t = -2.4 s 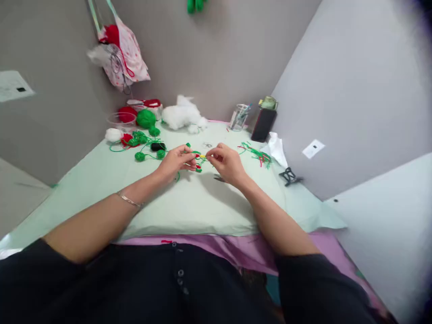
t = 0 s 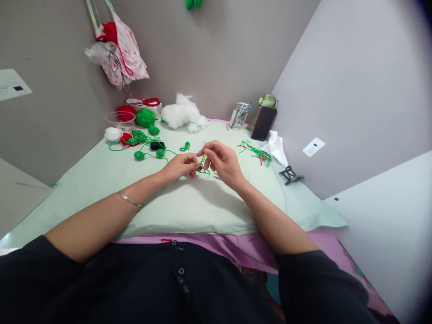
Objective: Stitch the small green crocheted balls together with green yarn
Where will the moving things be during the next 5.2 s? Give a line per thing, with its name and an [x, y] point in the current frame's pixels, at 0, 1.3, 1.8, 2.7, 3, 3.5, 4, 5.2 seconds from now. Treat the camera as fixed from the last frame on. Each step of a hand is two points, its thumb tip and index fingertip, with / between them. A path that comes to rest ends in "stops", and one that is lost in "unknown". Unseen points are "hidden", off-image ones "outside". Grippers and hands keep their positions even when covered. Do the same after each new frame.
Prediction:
small green and red crocheted piece: [200, 167] [197, 152] [191, 147] [200, 148] [199, 148] [200, 149] [201, 148] [196, 154]
left hand: [202, 166]/[197, 168] [198, 152]/[194, 152] [191, 150]/[190, 146] [195, 151]/[193, 145] [194, 150]/[193, 145] [199, 154]/[194, 151] [195, 149]/[192, 148] [197, 150]/[191, 153]
right hand: [203, 149]/[203, 154] [199, 159]/[203, 161] [201, 155]/[205, 158] [202, 152]/[203, 155] [202, 152]/[203, 155] [202, 152]/[203, 155] [204, 151]/[205, 153] [203, 157]/[201, 160]

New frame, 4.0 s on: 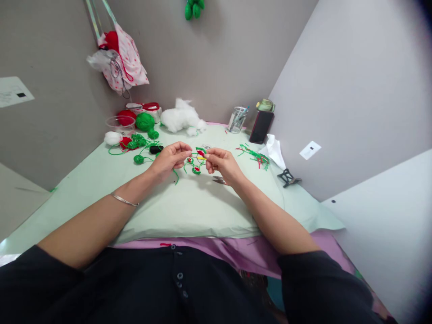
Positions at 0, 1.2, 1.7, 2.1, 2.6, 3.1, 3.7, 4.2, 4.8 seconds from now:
small green and red crocheted piece: [200, 152] [195, 158] [195, 158] [196, 159] [197, 159] [199, 159] [201, 160] [199, 164] [197, 159]
left hand: [195, 153]/[191, 152] [196, 154]/[191, 157] [196, 154]/[191, 156] [200, 162]/[193, 158] [198, 161]/[194, 160] [195, 161]/[197, 162] [202, 161]/[198, 158] [201, 163]/[199, 162] [198, 159]/[191, 158]
right hand: [203, 155]/[205, 157] [202, 161]/[200, 164] [205, 163]/[202, 167] [204, 164]/[203, 168] [199, 161]/[201, 165] [200, 153]/[200, 162] [204, 157]/[204, 155] [200, 158]/[197, 160] [205, 154]/[205, 157]

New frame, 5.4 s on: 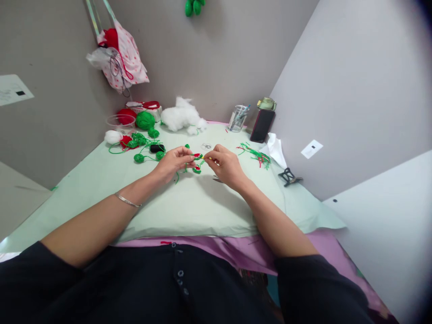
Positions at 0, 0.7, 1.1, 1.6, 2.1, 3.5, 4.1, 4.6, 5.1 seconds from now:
left hand: [199, 157]/[191, 156] [198, 156]/[192, 155] [199, 158]/[193, 156] [199, 160]/[197, 159] [201, 157]/[194, 157] [200, 157]/[193, 156] [202, 161]/[195, 159] [186, 141]/[185, 152] [197, 152]/[196, 152]

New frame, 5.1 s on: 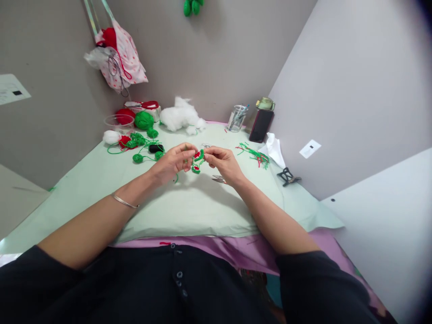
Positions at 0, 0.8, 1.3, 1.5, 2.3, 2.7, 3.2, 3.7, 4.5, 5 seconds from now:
left hand: [196, 152]/[196, 152] [197, 155]/[196, 156] [198, 159]/[197, 159] [198, 156]/[197, 158] [201, 158]/[199, 159] [202, 159]/[196, 162] [202, 163]/[196, 164] [200, 160]/[195, 162] stops
right hand: [202, 155]/[200, 156] [205, 156]/[200, 155] [201, 161]/[200, 160] [202, 155]/[201, 158] [202, 156]/[201, 155] [201, 160]/[198, 161] [221, 142]/[217, 146] [208, 157]/[205, 160] stops

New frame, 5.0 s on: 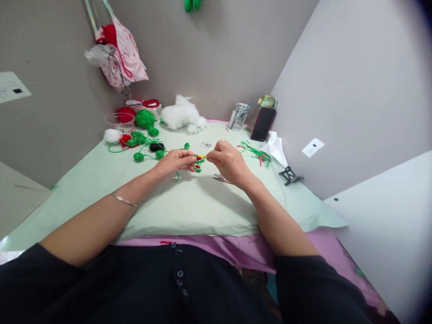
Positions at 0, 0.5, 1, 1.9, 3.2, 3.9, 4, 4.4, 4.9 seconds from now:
left hand: [201, 159]/[198, 161] [201, 160]/[200, 163] [201, 159]/[199, 161] [200, 162]/[200, 162] [201, 161]/[198, 166] [198, 155]/[193, 158] [199, 154]/[192, 156] stops
right hand: [210, 157]/[206, 162] [209, 160]/[206, 162] [209, 159]/[207, 161] [211, 156]/[207, 158] [199, 166]/[196, 166] [187, 187]/[184, 192] [189, 184]/[184, 187] [198, 162]/[192, 162] [205, 157]/[200, 157]

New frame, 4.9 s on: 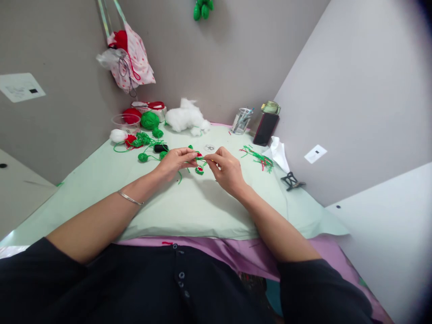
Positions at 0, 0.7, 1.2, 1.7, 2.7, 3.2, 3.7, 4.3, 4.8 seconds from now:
red-handled thread snips: [231, 183] [231, 183] [231, 183] [231, 183] [231, 183] [231, 183] [223, 183] [210, 153] [205, 161]
left hand: [201, 154]/[197, 157] [202, 156]/[199, 159] [202, 161]/[203, 162] [204, 162]/[202, 162] [205, 163]/[202, 165] [202, 158]/[199, 161] [199, 157]/[195, 158] stops
right hand: [208, 159]/[203, 159] [208, 162]/[203, 163] [207, 163]/[204, 164] [207, 161]/[208, 163] [203, 166]/[200, 167] [193, 182]/[188, 178] [229, 185]/[227, 188] [207, 159]/[208, 155] [203, 163]/[207, 162]

